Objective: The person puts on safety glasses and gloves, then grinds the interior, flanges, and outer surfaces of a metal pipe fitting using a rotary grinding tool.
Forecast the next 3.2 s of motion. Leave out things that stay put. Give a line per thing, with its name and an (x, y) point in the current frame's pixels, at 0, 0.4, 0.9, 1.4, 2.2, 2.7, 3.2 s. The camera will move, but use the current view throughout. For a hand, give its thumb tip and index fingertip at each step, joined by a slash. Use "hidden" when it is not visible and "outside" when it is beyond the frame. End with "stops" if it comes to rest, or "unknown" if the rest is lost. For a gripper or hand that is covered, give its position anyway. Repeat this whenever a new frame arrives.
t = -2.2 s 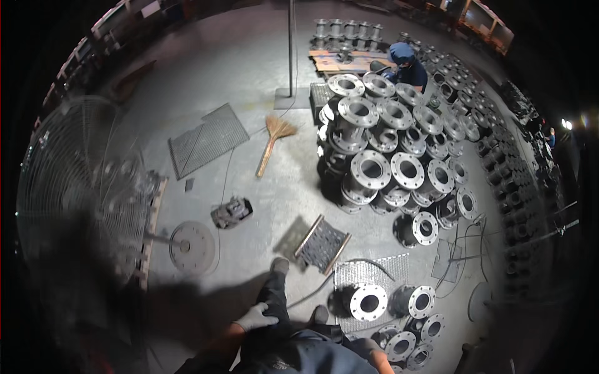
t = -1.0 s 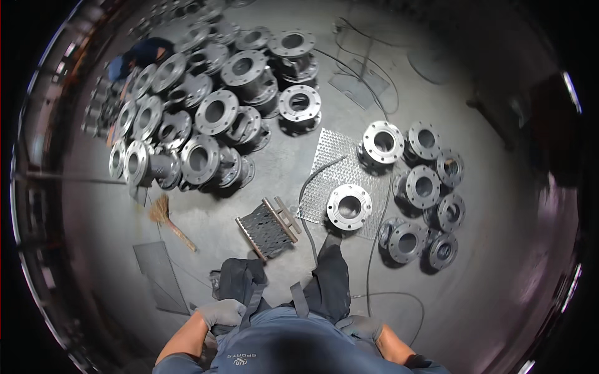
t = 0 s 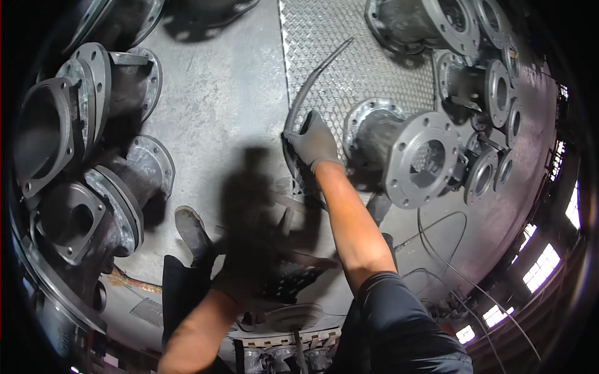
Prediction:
rotary grinder with black flexible shaft: (310, 82) (271, 108) (338, 209) (369, 257) (417, 335) (482, 245) (418, 204)
small folding stool with woven seat: (285, 271) (269, 299) (325, 291) hidden hidden hidden hidden
left hand: (267, 254)/(266, 237) (295, 294)/(293, 292) (332, 294)/(321, 287) (331, 225)/(325, 211) (421, 301)/(431, 262) (458, 212)/(446, 170) (379, 207)/(361, 170)
right hand: (285, 134)/(306, 119) (279, 152)/(278, 152) (331, 270)/(324, 259) (346, 282)/(343, 257) (449, 283)/(450, 272) (392, 237)/(387, 230) (382, 201)/(378, 198)

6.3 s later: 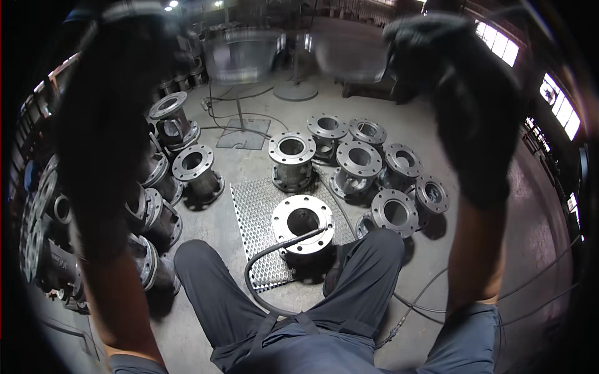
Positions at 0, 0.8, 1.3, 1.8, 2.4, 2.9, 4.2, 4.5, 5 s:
rotary grinder with black flexible shaft: (292, 241) (292, 241) (292, 241) (292, 241) (298, 241) (308, 189) (309, 234) (312, 229) (310, 227)
left hand: (121, 82)/(136, 57) (254, 254)/(304, 206) (79, 308)/(69, 316) (176, 260)/(164, 230) (232, 187)/(232, 181) (302, 222)/(301, 206) (309, 249)/(303, 234) (299, 252)/(301, 237) (272, 201)/(267, 200)
right hand: (430, 67)/(426, 48) (418, 284)/(426, 247) (471, 238)/(467, 216) (320, 197)/(319, 188) (295, 240)/(303, 244) (317, 208)/(323, 179) (315, 224)/(324, 237) (318, 231)/(331, 239) (337, 270)/(342, 261)

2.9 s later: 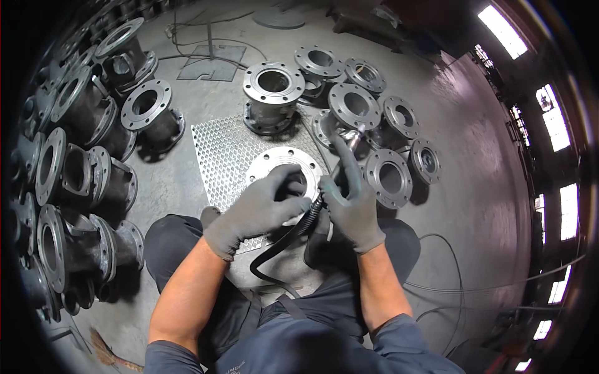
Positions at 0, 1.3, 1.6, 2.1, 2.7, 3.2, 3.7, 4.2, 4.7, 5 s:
rotary grinder with black flexible shaft: (335, 174) (301, 199) (304, 193) stops
work lamp stand with square base: (209, 37) (209, 37) (209, 37) (209, 37) (209, 37) outside outside outside outside (278, 22)
left hand: (303, 200)/(300, 172) (307, 231)/(297, 207) (296, 237)/(298, 215) (258, 160)/(250, 155) unknown
right hand: (326, 182)/(339, 142) (306, 183)/(314, 198) (309, 192)/(322, 202) (327, 239)/(332, 228) outside outside outside outside (342, 110)/(341, 115) (311, 201)/(308, 205)

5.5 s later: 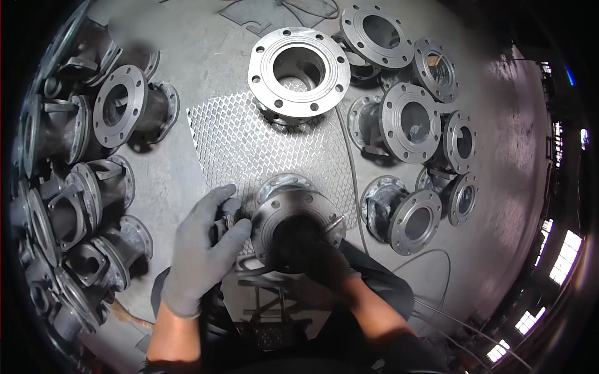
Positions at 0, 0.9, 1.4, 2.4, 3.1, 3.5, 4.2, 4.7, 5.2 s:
rotary grinder with black flexible shaft: (323, 232) (320, 271) (317, 290) (310, 254) (349, 228) (355, 226) (331, 227) (334, 231) (304, 211)
flanged metal pipe fitting: (295, 227) (295, 227) (295, 227) (295, 227) (293, 222) (299, 221) (272, 234) (274, 232) (269, 229)
left hand: (246, 229)/(233, 195) (298, 306)/(302, 275) (292, 312)/(309, 303) (297, 275)/(294, 268) (263, 240)/(264, 237) (267, 243)/(265, 242) (250, 236)/(245, 231) (255, 228)/(249, 222) (240, 222)/(235, 213)
right hand: (303, 255)/(288, 239) (305, 302)/(318, 275) (308, 311)/(291, 293) (299, 269)/(297, 260) (339, 227)/(335, 232) (343, 222)/(340, 227) (322, 226)/(319, 228) (334, 237)/(330, 219) (308, 215)/(307, 209)

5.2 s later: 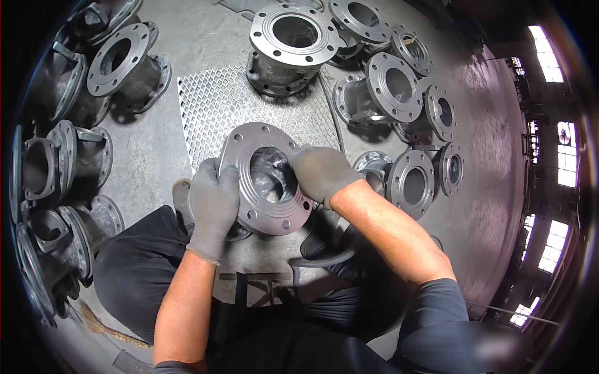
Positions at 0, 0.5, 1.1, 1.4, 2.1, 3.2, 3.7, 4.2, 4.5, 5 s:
rotary grinder with black flexible shaft: (298, 166) (303, 181) (298, 183) (300, 196) (295, 187) (319, 207) (301, 183) (289, 144) (275, 113) (269, 101)
flanged metal pipe fitting: (260, 181) (255, 187) (256, 194) (257, 194) (259, 197) (259, 196) (262, 190) (247, 166) (244, 159) (247, 155)
left hand: (229, 166)/(221, 165) (233, 178)/(231, 171) (237, 194)/(238, 189) (240, 192)/(240, 180) (244, 192)/(240, 183) (245, 189)/(243, 180) (241, 174)/(237, 166) (205, 135)/(200, 134) (198, 126)/(196, 125) (202, 119)/(200, 121)
right hand: (303, 166)/(301, 162) (318, 182)/(318, 183) (310, 188)/(311, 188) (315, 204)/(311, 198) (318, 206)/(310, 203) (332, 214)/(321, 211) (319, 178)/(312, 178) (310, 147)/(303, 141) (293, 110)/(287, 107) (292, 96)/(283, 91)

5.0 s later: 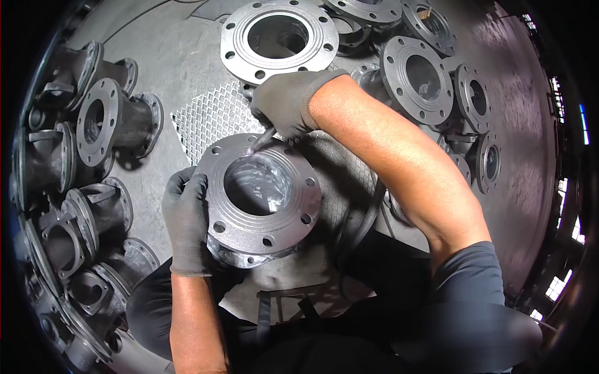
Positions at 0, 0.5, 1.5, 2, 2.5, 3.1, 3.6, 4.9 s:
rotary grinder with black flexible shaft: (264, 139) (258, 144) (260, 154) (258, 170) (276, 136) (245, 140) (247, 120) (247, 145)
flanged metal pipe fitting: (257, 196) (256, 198) (257, 203) (255, 203) (241, 206) (228, 217) (223, 209) (227, 214)
left hand: (197, 175)/(198, 172) (196, 177)/(198, 174) (198, 184)/(198, 180) (195, 183)/(196, 179) (180, 186)/(181, 180) (165, 195)/(168, 188) (165, 195)/(167, 189) (169, 197)/(173, 191)
right hand: (290, 128)/(279, 120) (282, 132)/(276, 127) (281, 142)/(276, 133) (270, 156)/(271, 150) (246, 183)/(241, 173) (221, 192)/(209, 179) (217, 178)/(206, 167) (225, 191)/(220, 188)

